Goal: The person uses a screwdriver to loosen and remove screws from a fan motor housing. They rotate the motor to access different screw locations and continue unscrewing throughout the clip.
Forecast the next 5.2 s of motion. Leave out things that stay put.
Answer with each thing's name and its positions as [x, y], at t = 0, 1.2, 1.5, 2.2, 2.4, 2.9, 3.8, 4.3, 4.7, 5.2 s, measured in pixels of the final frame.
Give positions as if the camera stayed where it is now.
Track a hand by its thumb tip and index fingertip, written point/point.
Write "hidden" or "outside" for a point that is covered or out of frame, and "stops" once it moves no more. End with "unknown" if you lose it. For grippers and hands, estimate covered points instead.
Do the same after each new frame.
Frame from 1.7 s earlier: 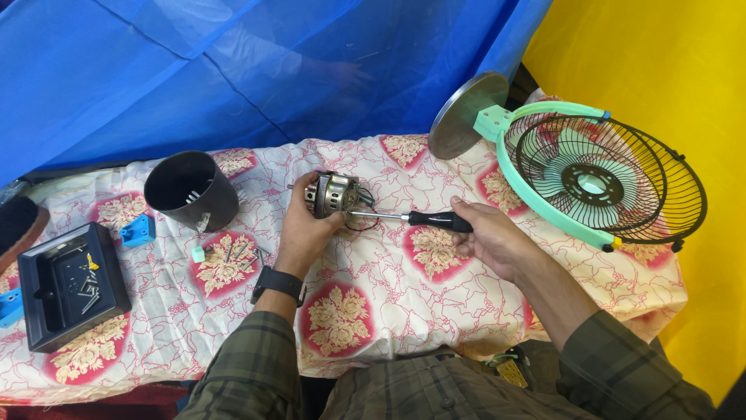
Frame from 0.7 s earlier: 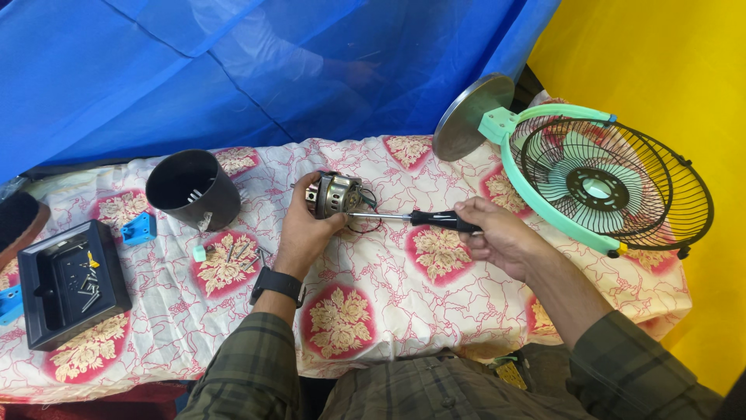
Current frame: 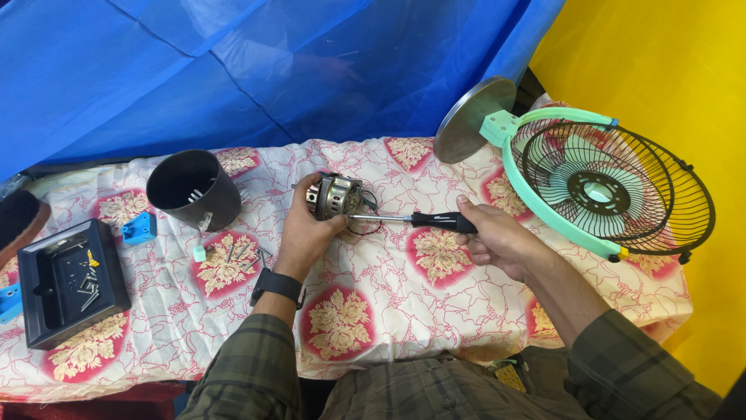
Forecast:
right hand: [453, 196]/[451, 217] [456, 216]/[462, 221] [457, 231]/[457, 217] [461, 212]/[458, 217] [458, 216]/[454, 218] [459, 213]/[457, 223] [461, 213]/[459, 236] [462, 217]/[462, 239] [464, 209]/[461, 213] [469, 204]/[464, 230]

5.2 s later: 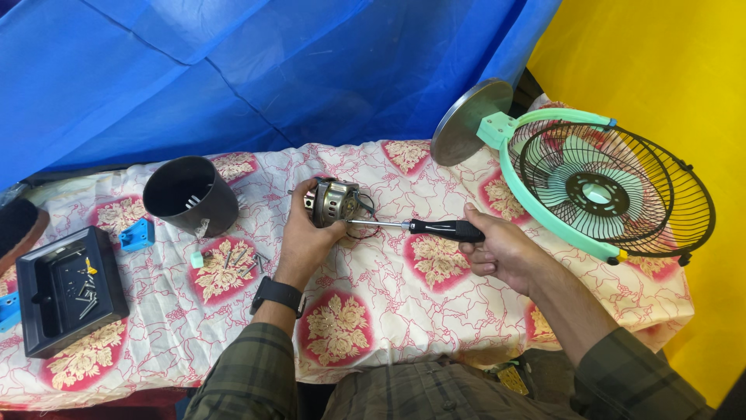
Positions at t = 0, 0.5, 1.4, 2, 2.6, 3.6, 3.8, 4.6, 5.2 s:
black-handled screwdriver: [417, 226] [417, 225] [417, 220] [417, 222] [417, 224] [412, 222] [376, 242] [419, 234] [418, 238]
right hand: [468, 207]/[464, 233] [464, 223]/[463, 228] [469, 204]/[464, 219] [458, 232]/[453, 212] [458, 208]/[460, 228] [457, 232]/[455, 212] [408, 244]/[411, 236] [471, 237]/[448, 235] [467, 242]/[446, 238]

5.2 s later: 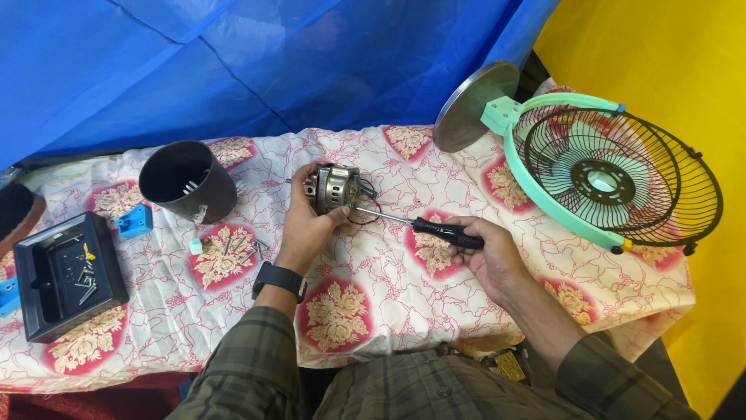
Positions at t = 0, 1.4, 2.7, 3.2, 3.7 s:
right hand: [470, 229]/[448, 225] [458, 218]/[456, 213] [460, 190]/[455, 218] [466, 208]/[464, 211] [465, 203]/[455, 224]

